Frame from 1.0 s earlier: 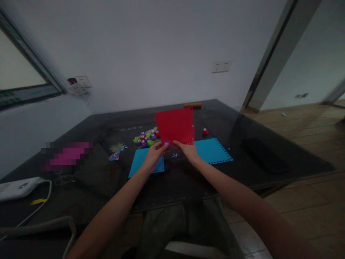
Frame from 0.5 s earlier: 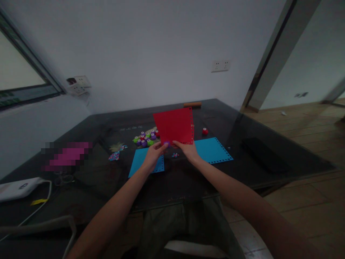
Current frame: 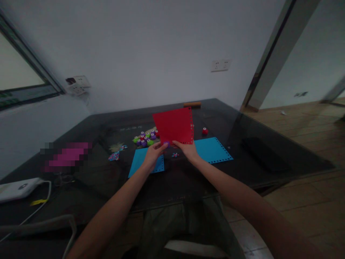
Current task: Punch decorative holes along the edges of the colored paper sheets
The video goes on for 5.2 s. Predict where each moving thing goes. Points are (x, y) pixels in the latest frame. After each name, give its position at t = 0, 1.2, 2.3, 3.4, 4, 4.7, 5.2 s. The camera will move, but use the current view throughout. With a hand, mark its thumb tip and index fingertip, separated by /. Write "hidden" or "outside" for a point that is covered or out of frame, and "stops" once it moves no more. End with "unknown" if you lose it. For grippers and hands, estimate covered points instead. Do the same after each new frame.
red paper sheet: (175, 127) (174, 127) (176, 126) (178, 127) (181, 125) (182, 123) (183, 123)
purple craft punch: (167, 145) (166, 145) (166, 144) (168, 145) (169, 147) (171, 151) (170, 150)
left hand: (168, 144)/(168, 141) (167, 144)/(168, 141) (168, 143)/(169, 140) (169, 144)/(171, 142) (171, 146)/(172, 145) (171, 150)/(174, 147) (168, 145)/(172, 147)
right hand: (173, 141)/(174, 137) (172, 141)/(174, 134) (172, 140)/(175, 133) (182, 138)/(183, 136) (185, 135)/(185, 134) (186, 134)/(186, 133) (186, 133)/(187, 132)

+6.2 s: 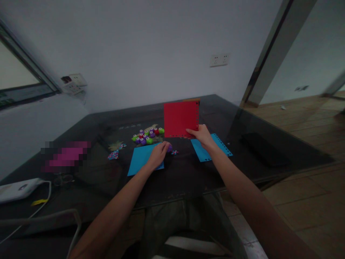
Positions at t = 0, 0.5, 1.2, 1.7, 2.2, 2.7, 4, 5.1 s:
red paper sheet: (181, 119) (182, 119) (183, 117) (204, 111) (222, 119) (225, 118) (225, 118) (211, 132)
purple craft punch: (169, 148) (169, 148) (167, 144) (166, 143) (174, 145) (191, 132) (198, 126) hidden
left hand: (170, 144)/(173, 148) (169, 144)/(172, 148) (164, 140)/(169, 141) (170, 145)/(170, 140) (177, 149)/(176, 143) (193, 136)/(194, 132) (196, 130)/(196, 122) (191, 147)/(192, 145)
right hand: (185, 130)/(187, 128) (185, 130)/(187, 127) (189, 124)/(188, 123) (208, 120)/(208, 119) (225, 128)/(226, 126) (229, 126)/(230, 125) (230, 125)/(231, 125) (220, 137)/(222, 131)

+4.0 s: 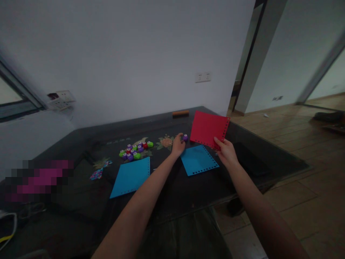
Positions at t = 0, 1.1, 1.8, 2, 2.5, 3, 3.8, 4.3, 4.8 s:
red paper sheet: (209, 130) (197, 144) (196, 157) (196, 157) (196, 158) stops
left hand: (184, 142)/(184, 135) (178, 161)/(180, 158) (180, 164)/(181, 160) (181, 165)/(181, 161) (186, 169)/(183, 159) stops
right hand: (213, 137)/(214, 137) (205, 149)/(207, 143) (204, 159)/(202, 148) (204, 159)/(202, 148) (203, 159)/(202, 149) (203, 159)/(201, 148) (209, 156)/(207, 152) stops

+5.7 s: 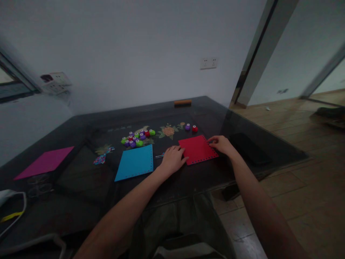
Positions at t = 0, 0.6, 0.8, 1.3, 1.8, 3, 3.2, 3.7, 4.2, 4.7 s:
blue paper sheet: (136, 162) (136, 162) (136, 162) (134, 162) (135, 163) (134, 159) (134, 155) (139, 144) stops
left hand: (188, 157)/(185, 149) (163, 146)/(164, 142) (135, 145)/(137, 143) (129, 155)/(129, 149) (131, 159)/(131, 150) (128, 149)/(127, 143) (126, 145)/(125, 139) (135, 149)/(137, 149) (140, 154)/(140, 158) (141, 155)/(141, 157)
right hand: (211, 145)/(208, 142) (209, 141)/(209, 140) (202, 136)/(201, 136) (148, 148)/(149, 144) (147, 154)/(147, 146) (146, 150)/(147, 151) (145, 145)/(146, 146) (152, 133)/(152, 134) (153, 129)/(155, 131) (152, 129)/(157, 133)

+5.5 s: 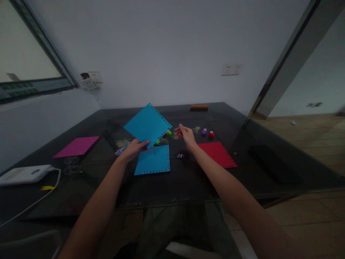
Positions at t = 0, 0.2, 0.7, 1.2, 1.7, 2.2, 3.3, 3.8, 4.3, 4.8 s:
blue paper sheet: (148, 126) (138, 123) (135, 123) (137, 123) (139, 123) (141, 124) (168, 125) stops
green craft punch: (157, 142) (157, 142) (157, 142) (156, 140) (157, 140) (172, 135) (186, 140) (183, 141) stops
left hand: (151, 142)/(151, 145) (147, 137)/(144, 143) (146, 136)/(144, 139) (146, 137)/(144, 139) (147, 138)/(145, 138) (148, 139)/(147, 143) (174, 142)/(174, 142) stops
right hand: (180, 124)/(175, 131) (176, 126)/(174, 134) (165, 136)/(165, 140) (156, 143)/(158, 139) (157, 142)/(159, 138) (170, 138)/(171, 136) (185, 140)/(186, 138) (184, 142)/(184, 140) stops

